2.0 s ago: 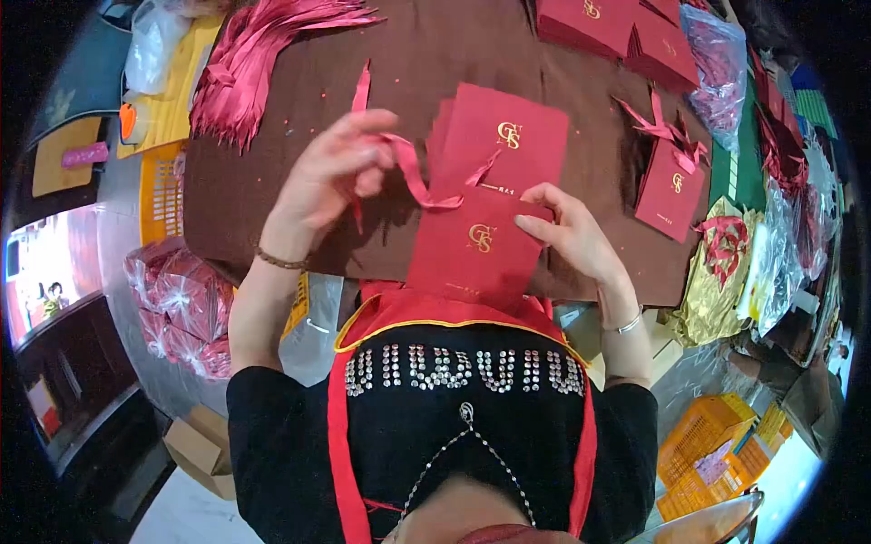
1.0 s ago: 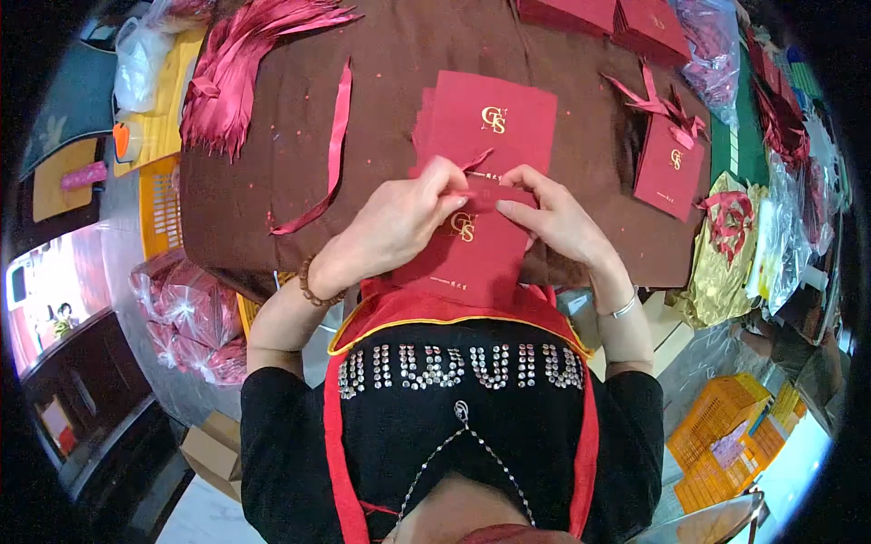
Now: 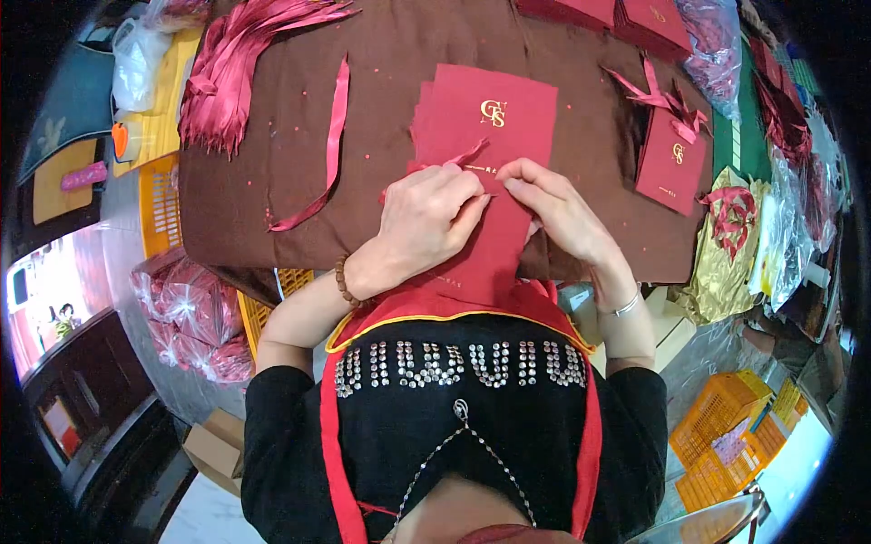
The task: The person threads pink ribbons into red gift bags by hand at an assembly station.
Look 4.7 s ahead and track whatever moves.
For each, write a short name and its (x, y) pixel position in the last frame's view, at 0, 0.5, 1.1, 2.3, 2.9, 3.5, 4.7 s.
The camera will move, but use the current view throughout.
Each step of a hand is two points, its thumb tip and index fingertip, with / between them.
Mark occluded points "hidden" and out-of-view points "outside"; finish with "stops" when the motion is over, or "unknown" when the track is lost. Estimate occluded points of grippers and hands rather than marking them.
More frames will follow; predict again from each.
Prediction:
red gift bag with gold logo: (474, 245) (478, 251) (471, 255) (434, 259) (425, 251) (429, 221) (479, 237)
pink satin ribbon: (455, 163) (457, 160) (377, 210) (416, 257) (436, 258) (499, 143) (496, 136)
pink satin ribbon: (333, 156) (333, 156) (333, 156) (333, 156) (333, 156) (333, 156) (344, 140)
left hand: (480, 199)/(472, 195) (485, 199)/(472, 198) (478, 202)/(478, 196) (456, 215)/(446, 217) (462, 143)/(452, 149) (424, 125)/(452, 109) (341, 81)/(325, 75)
right hand: (511, 184)/(501, 187) (507, 190)/(499, 185) (499, 198)/(492, 186) (472, 236)/(471, 220) (463, 233)/(466, 209) (512, 208)/(522, 175) (497, 194)/(501, 167)

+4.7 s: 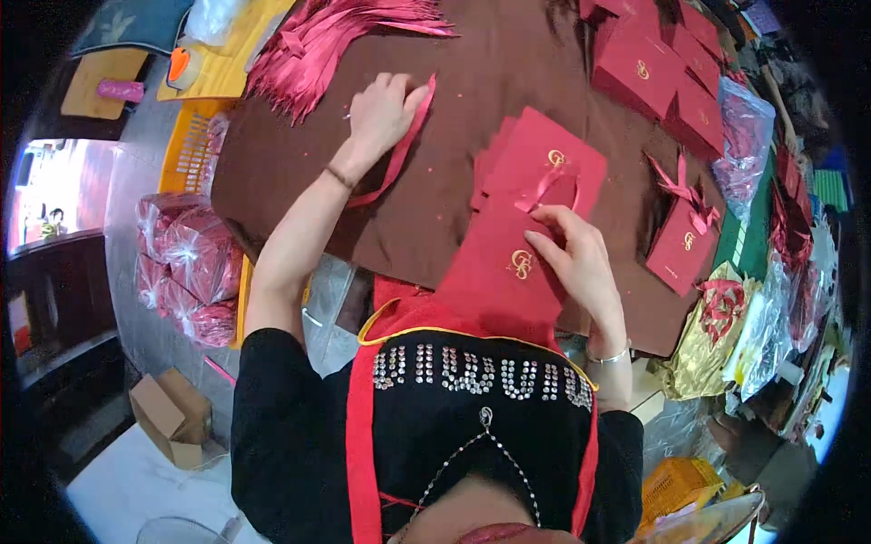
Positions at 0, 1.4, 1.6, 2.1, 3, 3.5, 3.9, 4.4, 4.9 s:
pink satin ribbon: (404, 147) (415, 211) (416, 209) (506, 227) (455, 246) (497, 238) (485, 235) (459, 239) (424, 197)
left hand: (420, 92)/(405, 82) (508, 219)/(507, 215) (505, 225)/(505, 224) (516, 214)/(515, 209) (520, 221)/(509, 223) (517, 205)/(509, 200) (500, 217)/(488, 216) (425, 256)/(448, 200) (323, 180)/(325, 161)
right hand: (535, 235)/(544, 214) (532, 241)/(525, 212) (530, 243)/(522, 213) (528, 246)/(521, 219) (524, 252)/(525, 226) (521, 249)/(524, 222) (554, 275)/(563, 244) (553, 269)/(555, 251) (553, 257)/(549, 251)

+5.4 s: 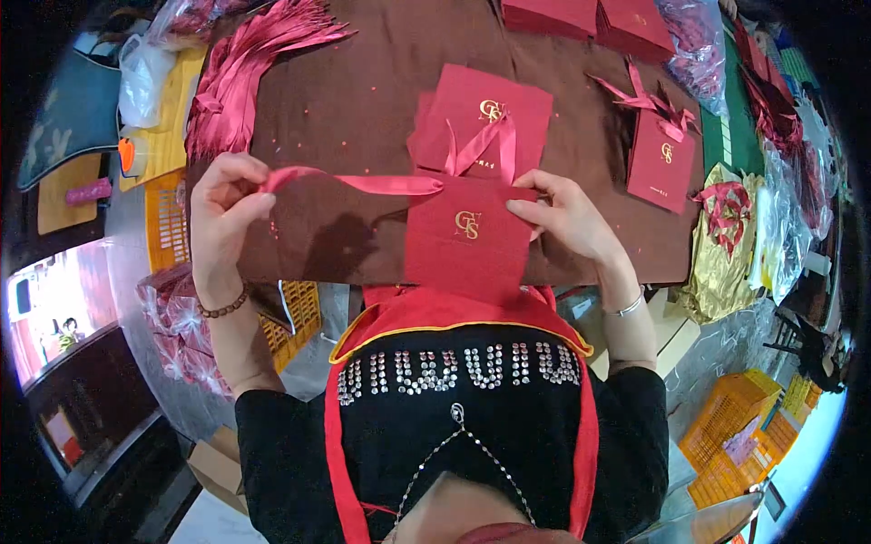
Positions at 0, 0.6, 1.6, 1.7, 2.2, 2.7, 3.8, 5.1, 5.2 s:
red gift bag with gold logo: (467, 237) (461, 245) (474, 257) (473, 258) (480, 261) (483, 261) (458, 264) (434, 259) (435, 254)
pink satin ribbon: (486, 139) (490, 138) (478, 150) (477, 150) (478, 151) (477, 151) (473, 148) (466, 187) (470, 174)
pink satin ribbon: (367, 184) (439, 177) (384, 191) (381, 189) (388, 188) (387, 188) hidden (417, 259) (431, 252)
left hand: (267, 194)/(257, 176) (459, 198)/(475, 155) (473, 219)/(475, 208) (469, 217)/(468, 208) (482, 216)/(474, 215) (481, 219)/(478, 216) (473, 209)/(465, 202) (442, 142)/(445, 154) (446, 133)/(445, 145)
right hand: (512, 206)/(511, 199) (505, 213)/(498, 204) (507, 222)/(500, 211) (507, 221)/(500, 210) (506, 220)/(499, 211) (514, 221)/(500, 205) (501, 235)/(494, 218) (473, 244)/(478, 222) (471, 246)/(478, 215)

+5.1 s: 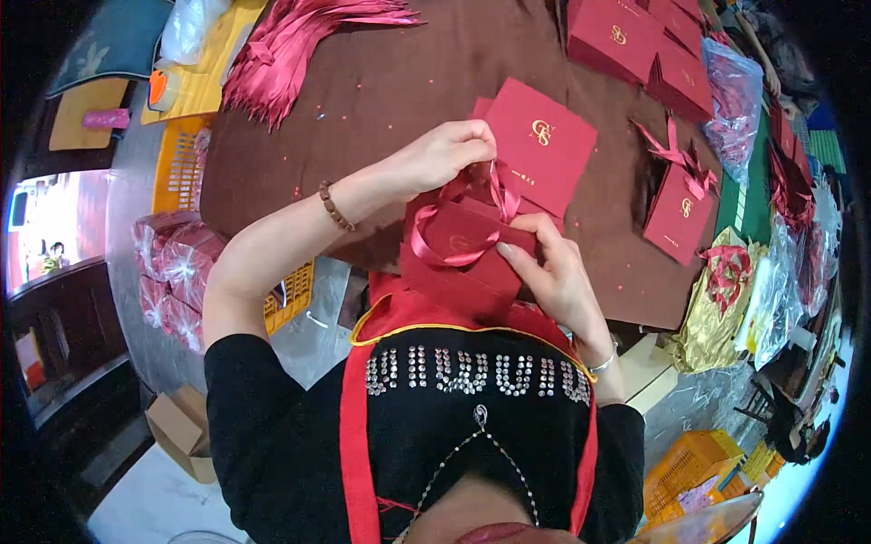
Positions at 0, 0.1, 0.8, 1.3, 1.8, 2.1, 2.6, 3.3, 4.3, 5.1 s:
red gift bag with gold logo: (463, 258) (463, 255) (477, 233) (479, 241) (486, 216) (489, 180) (629, 171) (680, 215) stops
red gift bag with gold logo: (536, 143) (536, 143) (536, 143) (536, 143) (536, 143) (536, 143) (536, 143) (525, 148) (541, 220) (521, 252)
pink satin ribbon: (506, 197) (512, 186) (536, 146) (534, 170) (558, 156) hidden hidden hidden hidden hidden
pink satin ribbon: (442, 256) (456, 252) (503, 189) (490, 201) (530, 178) (544, 155) (663, 137) hidden hidden hidden
pink satin ribbon: hidden hidden hidden hidden hidden hidden hidden hidden (409, 25) (348, 86)
left hand: (493, 149)/(492, 161) (498, 142)/(494, 154) (443, 45)/(464, 47) (489, 117)/(503, 140) (471, 95)/(492, 119) (503, 189)/(547, 208) (535, 129)/(543, 105) (479, 141)/(469, 109) (411, 35)/(409, 27) (425, 96)/(432, 91)
right hand: (502, 252)/(510, 233) (498, 254)/(510, 227) (525, 257)/(548, 208) (525, 258)/(542, 215) (539, 240)/(566, 194) (539, 213)/(582, 165) (651, 204)/(663, 190) (600, 163)/(621, 140) (544, 173)/(549, 150) (534, 218)/(536, 192)

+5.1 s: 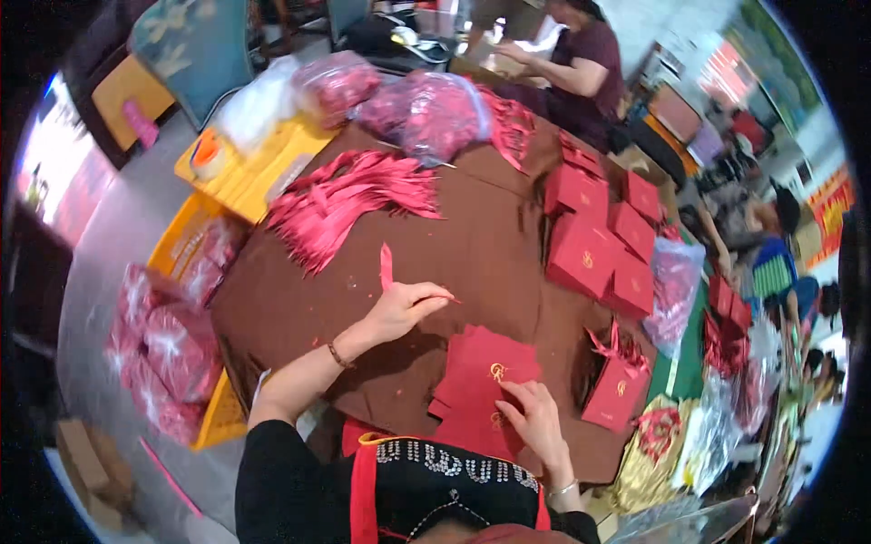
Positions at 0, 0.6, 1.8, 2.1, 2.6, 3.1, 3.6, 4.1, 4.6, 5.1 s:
red gift bag with gold logo: (487, 428) (459, 442) (477, 432) (474, 435) stops
pink satin ribbon: (388, 275) (398, 311) (414, 353) (415, 352) (425, 356) stops
left hand: (445, 304)/(448, 300) (473, 333)/(479, 338) (459, 388)/(457, 388) (464, 389)/(462, 386) (472, 399)/(468, 397) (476, 404)/(473, 403) (475, 402)/(472, 401) (466, 403)/(471, 396) (477, 405)/(473, 403) (479, 409)/(477, 404)
right hand: (503, 405)/(507, 386) (486, 422)/(496, 411) (502, 399)/(496, 392) (497, 399)/(488, 393) (493, 398)/(486, 392) (494, 399)/(485, 394) (493, 401)/(483, 395) (497, 402)/(485, 396) (493, 403)/(481, 398) (496, 405)/(490, 397)

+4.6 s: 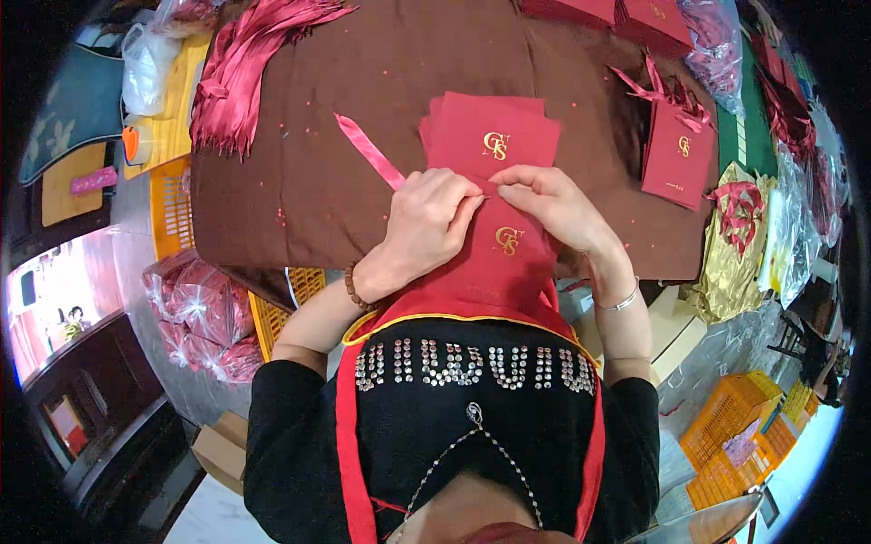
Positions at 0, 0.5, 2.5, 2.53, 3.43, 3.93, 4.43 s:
red gift bag with gold logo: (498, 248) (497, 248) (497, 250) (498, 250) (484, 231) (497, 244) (499, 245)
pink satin ribbon: (381, 162) (385, 158) (469, 211) (470, 211) (470, 180) (439, 169) (428, 177)
left hand: (479, 200)/(470, 199) (484, 205)/(477, 199) (451, 225)/(461, 204) (452, 227)/(464, 202) (420, 203)/(443, 179) (510, 210)/(517, 196) (511, 211)/(518, 201)
right hand: (502, 191)/(489, 188) (504, 193)/(497, 183) (556, 237)/(566, 212) (557, 237)/(568, 213) (540, 220)/(535, 213) stops

